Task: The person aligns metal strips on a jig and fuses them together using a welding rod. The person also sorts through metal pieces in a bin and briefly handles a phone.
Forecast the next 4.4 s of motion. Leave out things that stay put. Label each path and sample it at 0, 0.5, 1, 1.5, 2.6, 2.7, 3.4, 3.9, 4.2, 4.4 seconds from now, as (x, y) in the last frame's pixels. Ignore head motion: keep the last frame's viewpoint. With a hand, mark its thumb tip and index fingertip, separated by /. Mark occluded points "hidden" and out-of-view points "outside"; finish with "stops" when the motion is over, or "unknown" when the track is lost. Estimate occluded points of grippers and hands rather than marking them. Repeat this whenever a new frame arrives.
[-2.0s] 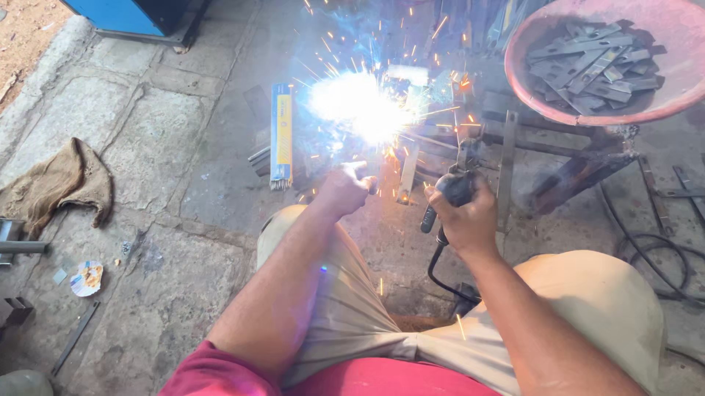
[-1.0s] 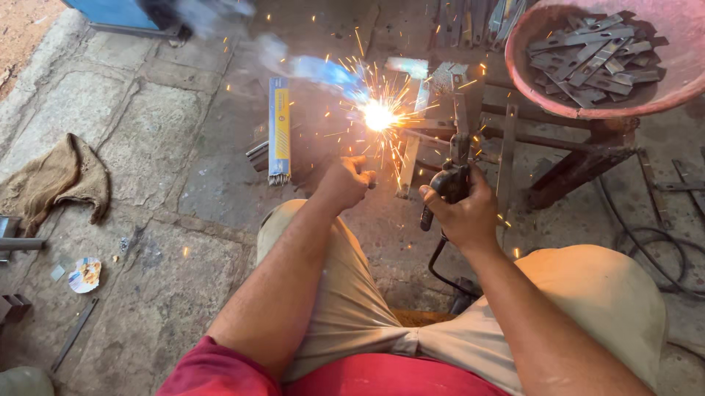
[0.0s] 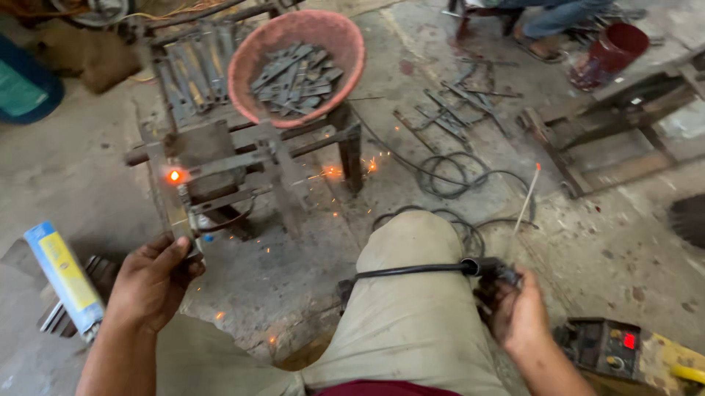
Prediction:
black welding electrode holder: (495, 272) (504, 296) (472, 283) hidden hidden hidden hidden hidden hidden hidden
welded metal strip assembly: (183, 209) (288, 173) (383, 140) hidden hidden hidden hidden hidden hidden hidden
rust-streaked slotted metal strip: hidden hidden hidden hidden hidden hidden (185, 89) (185, 84) (173, 72) (169, 70)
rust-streaked slotted metal strip: hidden hidden hidden hidden hidden hidden hidden (192, 85) (184, 74) (175, 71)
left hand: (187, 236)/(195, 233) (392, 148)/(379, 141) (264, 256)/(262, 239) (222, 269)/(231, 249) (209, 113)/(195, 112) (210, 114)/(198, 115) (211, 109)/(204, 117) (208, 109)/(195, 110) (182, 95)/(185, 96) (164, 115)/(167, 114)
right hand: (517, 263)/(485, 272) (529, 297)/(495, 316) (493, 191)/(495, 196) (206, 182)/(211, 177) (257, 215)/(261, 214) (255, 217)/(258, 215) (251, 218)/(249, 220) (251, 215)/(252, 221) (252, 210)/(252, 217) (245, 191)/(240, 191)

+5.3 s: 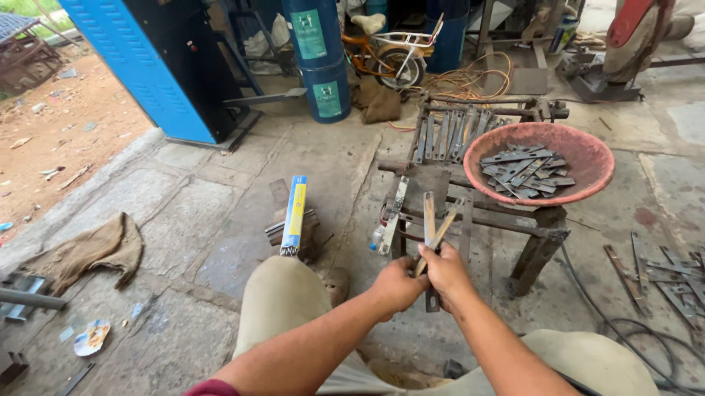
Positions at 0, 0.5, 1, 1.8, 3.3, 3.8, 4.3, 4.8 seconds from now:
rust-streaked slotted metal strip: (438, 236) (407, 211) (388, 200) (389, 197) (383, 205) (391, 205) stops
rust-streaked slotted metal strip: (430, 249) (465, 234) (474, 222) (474, 223) (476, 241) (464, 240) (457, 241) (456, 242)
left hand: (430, 280)/(420, 271) (403, 253)/(391, 236) (380, 230)/(374, 220) (388, 234)/(378, 214) (377, 257)/(363, 256) (382, 276)/(360, 274) (392, 302)/(374, 300) (393, 300)/(376, 298)
right hand: (422, 243)/(421, 245) (452, 228)/(451, 231) (465, 218)/(464, 218) (465, 221)/(465, 223) (468, 243)/(475, 246) (455, 246)/(468, 243) (449, 247)/(463, 242) (449, 248)/(461, 244)

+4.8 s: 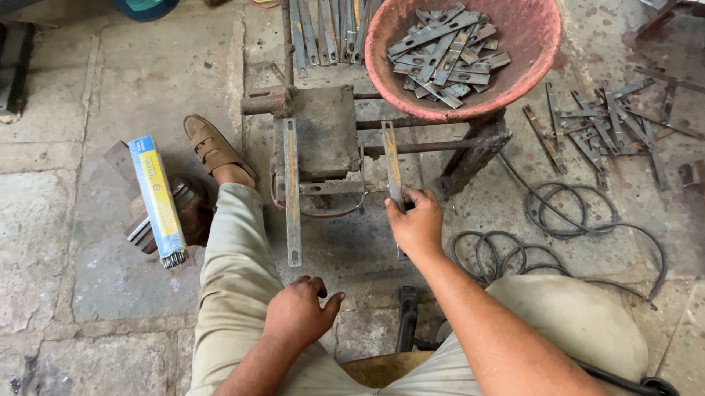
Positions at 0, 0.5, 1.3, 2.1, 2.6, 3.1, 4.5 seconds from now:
rust-streaked slotted metal strip: (394, 189) (396, 189) (437, 184) (417, 190) (397, 189) (397, 189) (398, 199)
left hand: (340, 296)/(320, 297) (340, 298)/(321, 299) (408, 187)/(398, 145) (387, 331)/(380, 316) (384, 313)/(376, 304) (384, 313)/(375, 304) (409, 167)/(411, 161)
right hand: (389, 202)/(401, 190) (389, 201)/(399, 191) (430, 188)/(427, 189) (407, 200)/(413, 191) (393, 206)/(406, 188) (392, 207)/(405, 191) (416, 171)/(439, 143)

